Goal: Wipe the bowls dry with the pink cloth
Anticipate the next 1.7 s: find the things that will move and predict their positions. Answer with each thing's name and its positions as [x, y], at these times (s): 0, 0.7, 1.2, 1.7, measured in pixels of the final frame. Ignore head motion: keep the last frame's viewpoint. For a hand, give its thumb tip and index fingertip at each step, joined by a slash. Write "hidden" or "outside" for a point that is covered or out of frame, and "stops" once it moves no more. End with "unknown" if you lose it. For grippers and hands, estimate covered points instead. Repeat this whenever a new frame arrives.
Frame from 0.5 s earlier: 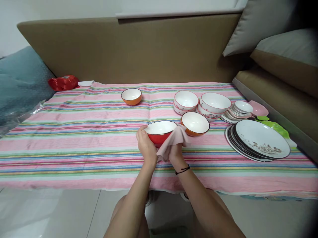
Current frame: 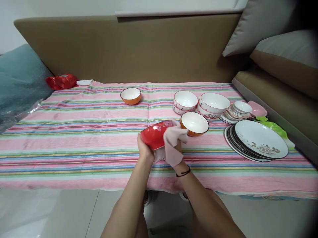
red bowl: [158, 135] [160, 133] [157, 138] [154, 146]
left hand: [143, 131]/[150, 130] [158, 132]/[154, 147] [155, 135]/[155, 151] [137, 133]/[153, 137]

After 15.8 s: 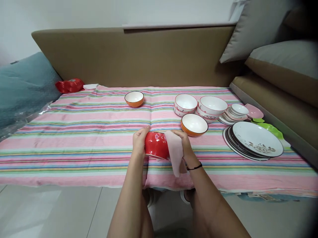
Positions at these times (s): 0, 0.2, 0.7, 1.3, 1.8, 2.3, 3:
pink cloth: [175, 151] [173, 152] [172, 149] [168, 154] [172, 153] [178, 155] [168, 155]
left hand: [151, 126]/[146, 136] [153, 127]/[147, 138] [151, 125]/[145, 137] [158, 128]/[151, 140] [152, 125]/[147, 137] [143, 122]/[147, 129] [159, 131]/[152, 142]
right hand: [171, 137]/[171, 141] [169, 138]/[168, 140] [171, 135]/[170, 133] [163, 136]/[164, 132] [169, 132]/[172, 140] [175, 130]/[178, 140] [161, 137]/[163, 144]

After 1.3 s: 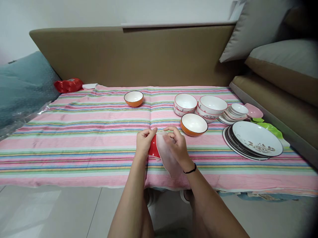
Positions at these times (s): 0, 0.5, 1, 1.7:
red bowl: [155, 146] [156, 143] [155, 140] [154, 149]
pink cloth: [168, 154] [172, 153] [177, 155] [168, 155]
left hand: [158, 128]/[150, 140] [152, 125]/[146, 137] [142, 122]/[147, 129] [158, 131]/[151, 142]
right hand: [163, 136]/[164, 131] [168, 132]/[171, 140] [174, 130]/[177, 140] [160, 137]/[162, 144]

